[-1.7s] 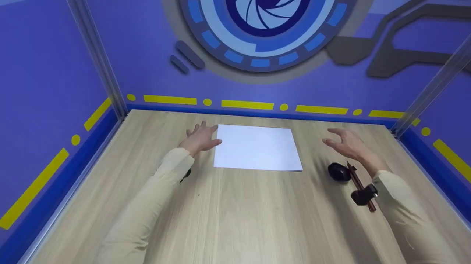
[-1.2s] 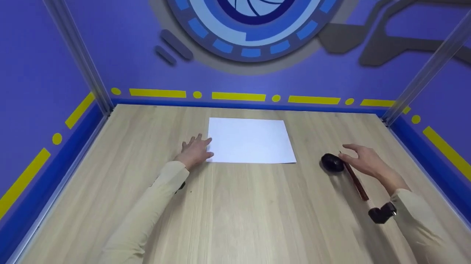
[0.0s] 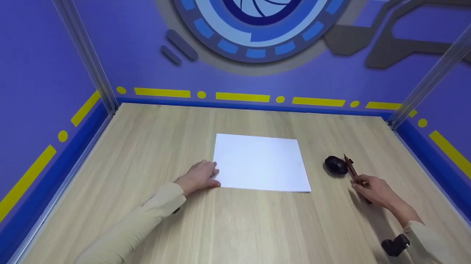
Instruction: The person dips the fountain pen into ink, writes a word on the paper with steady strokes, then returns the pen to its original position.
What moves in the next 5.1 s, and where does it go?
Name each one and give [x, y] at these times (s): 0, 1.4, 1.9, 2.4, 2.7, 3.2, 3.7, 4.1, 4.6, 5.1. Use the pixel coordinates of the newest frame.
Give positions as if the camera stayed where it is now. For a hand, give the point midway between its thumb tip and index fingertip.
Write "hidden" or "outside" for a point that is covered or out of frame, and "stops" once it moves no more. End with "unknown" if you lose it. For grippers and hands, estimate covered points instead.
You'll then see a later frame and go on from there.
white sheet of paper: [260, 162] [274, 193] stops
dark red fountain pen: [357, 180] [356, 180] [360, 173] [364, 170] [371, 164] [361, 157] [360, 157] [353, 154] [282, 151] [262, 155]
left hand: [222, 179] [234, 204] [234, 192] [234, 192] unknown
right hand: [353, 186] [355, 187] [360, 179] [361, 170] [363, 165] [353, 160] [348, 162] [341, 155] [275, 153] [256, 158]

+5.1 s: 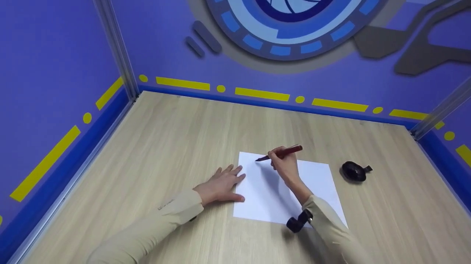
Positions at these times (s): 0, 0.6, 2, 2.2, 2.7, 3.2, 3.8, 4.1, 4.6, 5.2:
dark red fountain pen: [280, 154] [281, 156] [301, 160] [304, 161] [312, 163] [321, 165] [330, 167] [334, 168] [342, 171] [352, 172]
right hand: [272, 156] [274, 158] [293, 162] [296, 163] [304, 164] [313, 166] [321, 168] [325, 168] [333, 170] [342, 173]

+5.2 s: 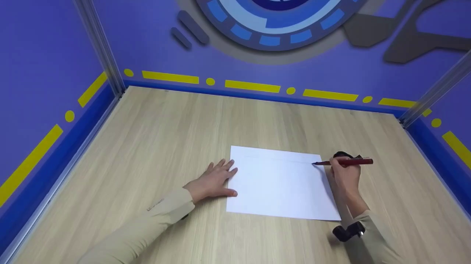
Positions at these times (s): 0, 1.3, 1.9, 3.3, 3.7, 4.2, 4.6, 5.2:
dark red fountain pen: [343, 162] [299, 145] [300, 149] [305, 161] [306, 164] [305, 167] [305, 170] [305, 174]
right hand: [334, 163] [292, 147] [293, 151] [298, 162] [299, 166] [298, 169] [297, 171] [297, 175]

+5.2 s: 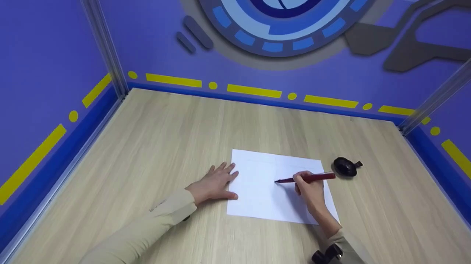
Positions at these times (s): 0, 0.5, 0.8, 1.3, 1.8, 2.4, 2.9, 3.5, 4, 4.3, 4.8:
dark red fountain pen: [305, 179] [305, 181] [305, 182] [305, 186] [304, 189] [304, 192] [303, 195] [302, 199] [300, 202] [299, 204] [298, 206]
right hand: [297, 179] [297, 181] [296, 183] [296, 186] [295, 189] [294, 192] [293, 195] [292, 199] [290, 201] [289, 203] [287, 205]

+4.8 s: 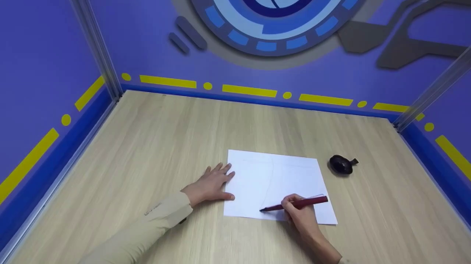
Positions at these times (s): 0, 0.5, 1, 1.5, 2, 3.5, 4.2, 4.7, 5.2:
dark red fountain pen: [294, 205] [306, 169] [302, 155] [299, 156] [302, 159] [313, 170] [317, 174] [321, 177] [328, 182]
right hand: [284, 205] [297, 170] [294, 157] [292, 159] [295, 162] [305, 172] [309, 176] [313, 179] [318, 184]

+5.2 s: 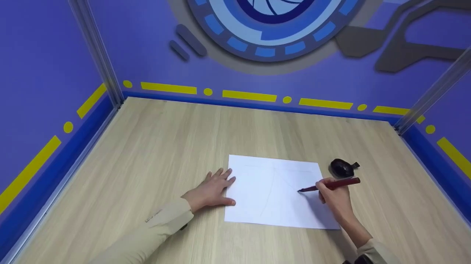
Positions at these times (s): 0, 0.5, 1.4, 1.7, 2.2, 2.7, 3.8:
dark red fountain pen: [329, 186] [333, 189] [343, 195] [346, 198] [352, 201] [357, 205] [373, 203]
right hand: [320, 188] [323, 191] [332, 197] [335, 200] [341, 204] [346, 206] [357, 198]

